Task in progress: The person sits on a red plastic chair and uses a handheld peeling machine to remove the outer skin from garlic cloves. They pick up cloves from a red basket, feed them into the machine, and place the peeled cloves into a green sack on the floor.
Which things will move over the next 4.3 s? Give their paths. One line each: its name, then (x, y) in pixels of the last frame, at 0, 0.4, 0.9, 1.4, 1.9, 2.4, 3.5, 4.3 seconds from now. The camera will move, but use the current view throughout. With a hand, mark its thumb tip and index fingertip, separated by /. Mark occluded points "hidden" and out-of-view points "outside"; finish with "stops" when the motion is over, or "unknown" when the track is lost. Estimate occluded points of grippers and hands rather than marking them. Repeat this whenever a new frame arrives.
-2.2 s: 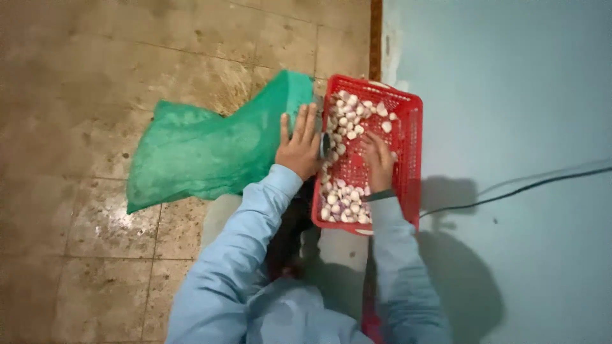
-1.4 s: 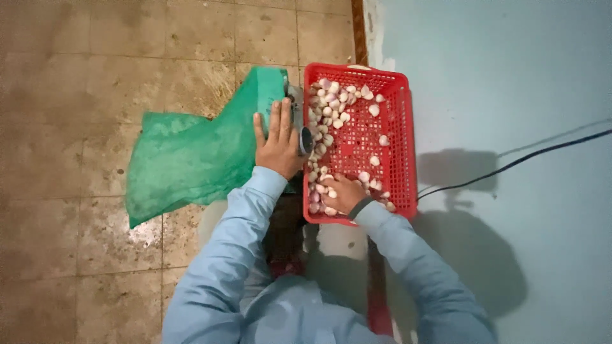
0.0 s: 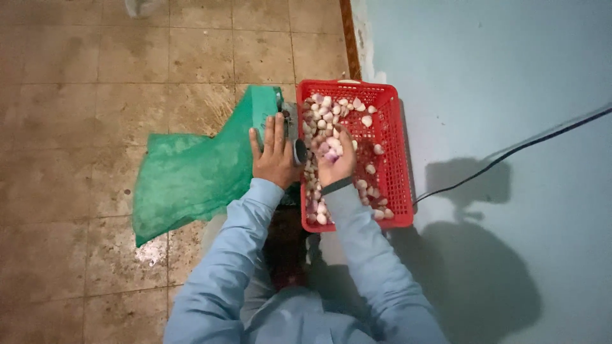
handful of garlic cloves: (331, 148) (325, 145) (323, 138) (325, 138) hidden hidden hidden hidden
left hand: (301, 144)/(288, 139) (298, 144)/(288, 137) (294, 143)/(289, 137) (292, 140)/(289, 130) (292, 138)/(289, 121) stops
right hand: (344, 130)/(340, 127) (341, 126)/(331, 122) (334, 130)/(332, 124) (335, 131)/(334, 127) (328, 133)/(324, 125) (338, 129)/(329, 123) (342, 210)/(345, 192) (341, 198)/(342, 184)

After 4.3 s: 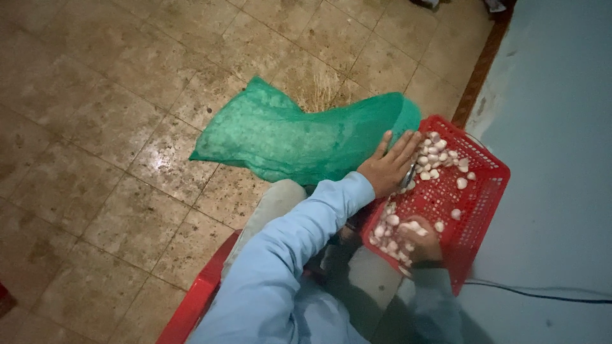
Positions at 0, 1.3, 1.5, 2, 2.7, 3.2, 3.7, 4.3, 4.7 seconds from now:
handful of garlic cloves: (411, 232) (434, 179) (431, 179) (426, 176) (436, 175) (435, 175) (431, 176) hidden hidden
left hand: (412, 159)/(418, 143) (405, 160)/(412, 145) (405, 159)/(412, 143) (405, 156)/(410, 140) (407, 156)/(406, 146) (407, 155)/(412, 141) stops
right hand: (399, 231)/(405, 219) (457, 168)/(445, 171) (459, 168)/(445, 168) (456, 160)/(440, 161) (459, 166)/(443, 165) (448, 166)/(439, 166) (451, 167)/(445, 169) (447, 168)/(435, 169) (450, 171)/(436, 168)

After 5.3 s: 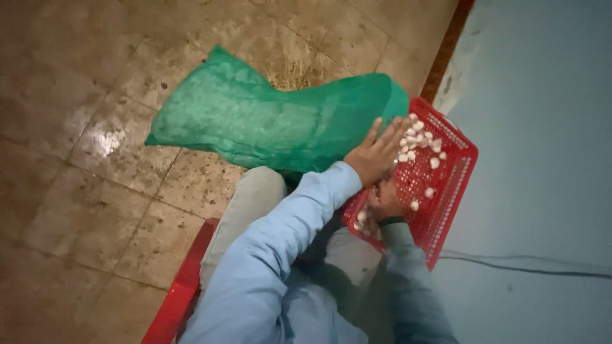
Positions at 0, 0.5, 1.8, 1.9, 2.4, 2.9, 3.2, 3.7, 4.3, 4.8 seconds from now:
handful of garlic cloves: hidden (364, 206) (427, 186) (423, 176) (409, 149) (412, 157) (422, 156) (419, 156) (424, 153) (407, 150)
left hand: (399, 146)/(408, 128) (398, 142)/(402, 126) (405, 153)/(394, 137) (406, 153)/(393, 138) (399, 154)/(398, 136) (392, 142)/(392, 137) (397, 148)/(395, 139) (401, 148)/(395, 140) (397, 145)/(389, 141) (399, 149)/(394, 138)
right hand: (368, 188)/(375, 184) (354, 215)/(365, 194) (445, 176)/(436, 173) (448, 168)/(438, 164) (435, 140)/(435, 140) (431, 149)/(432, 145) (441, 149)/(442, 143) (439, 151)/(441, 149) (425, 151)/(435, 154) (411, 151)/(416, 149)

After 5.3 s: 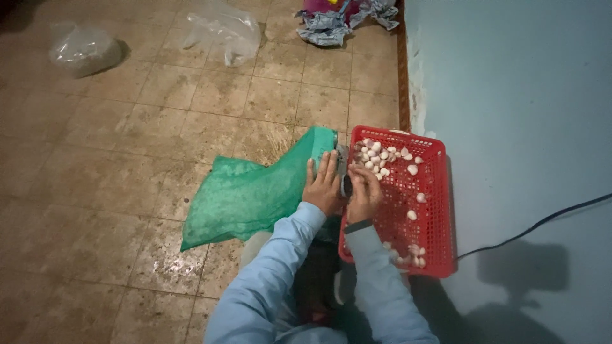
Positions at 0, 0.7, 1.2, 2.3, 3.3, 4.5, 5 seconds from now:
handful of garlic cloves: hidden hidden hidden (385, 215) (366, 182) stops
left hand: (342, 177)/(338, 170) (352, 185)/(339, 171) (353, 186)/(340, 170) (351, 187)/(339, 173) (345, 181)/(338, 173) (347, 183)/(337, 173) (346, 187)/(341, 165)
right hand: (354, 176)/(356, 170) (352, 194)/(357, 184) (346, 244)/(347, 231) (393, 193)/(389, 195) (389, 166)/(376, 166) (387, 169)/(380, 165) (388, 171)/(380, 165)

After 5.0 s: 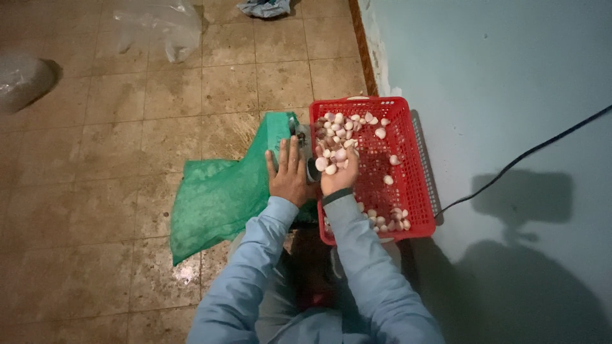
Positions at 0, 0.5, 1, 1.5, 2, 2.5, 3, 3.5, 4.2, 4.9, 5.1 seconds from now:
left hand: (314, 169)/(303, 148) (322, 163)/(310, 137) (321, 150)/(315, 148) (317, 147)/(312, 148) (313, 149)/(310, 147) (313, 150)/(310, 148) (312, 151)/(309, 148) (314, 151)/(311, 151) (313, 154)/(311, 153) (312, 156)/(312, 149) (315, 158)/(314, 150)
right hand: (353, 144)/(345, 139) (354, 145)/(341, 140) (353, 144)/(344, 144) (348, 144)/(341, 148) (352, 143)/(337, 142) (344, 145)/(331, 141) (341, 151)/(331, 148) (337, 150)/(327, 142) (335, 152)/(328, 147) (319, 151)/(320, 148) (323, 150)/(325, 147)

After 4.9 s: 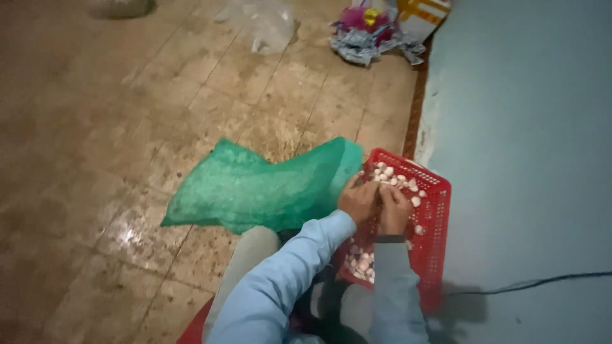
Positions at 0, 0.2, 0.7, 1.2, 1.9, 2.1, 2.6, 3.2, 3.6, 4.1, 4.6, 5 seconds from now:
handful of garlic cloves: hidden hidden hidden (390, 250) (390, 250) (385, 247) (373, 242) (428, 213) (411, 204) (406, 193) (414, 197) (400, 202)
left hand: (375, 188)/(378, 181) (376, 190)/(378, 183) (378, 198)/(378, 184) (372, 202)/(379, 186) (376, 196)/(383, 188) (378, 199)/(385, 190) (376, 201)/(383, 189) (375, 206)/(383, 185) (373, 202)/(382, 184) (370, 194)/(383, 182) (372, 194)/(379, 181) (376, 203)/(378, 181)
right hand: (382, 186)/(383, 184) (383, 187)/(384, 185) (441, 261)/(447, 253) outside (359, 244)/(373, 241) (350, 238)/(354, 257) (348, 246)/(348, 234) (413, 202)/(413, 198) (401, 192)/(401, 186) (404, 188)/(401, 184) (406, 192)/(397, 186) (405, 193)/(394, 193)

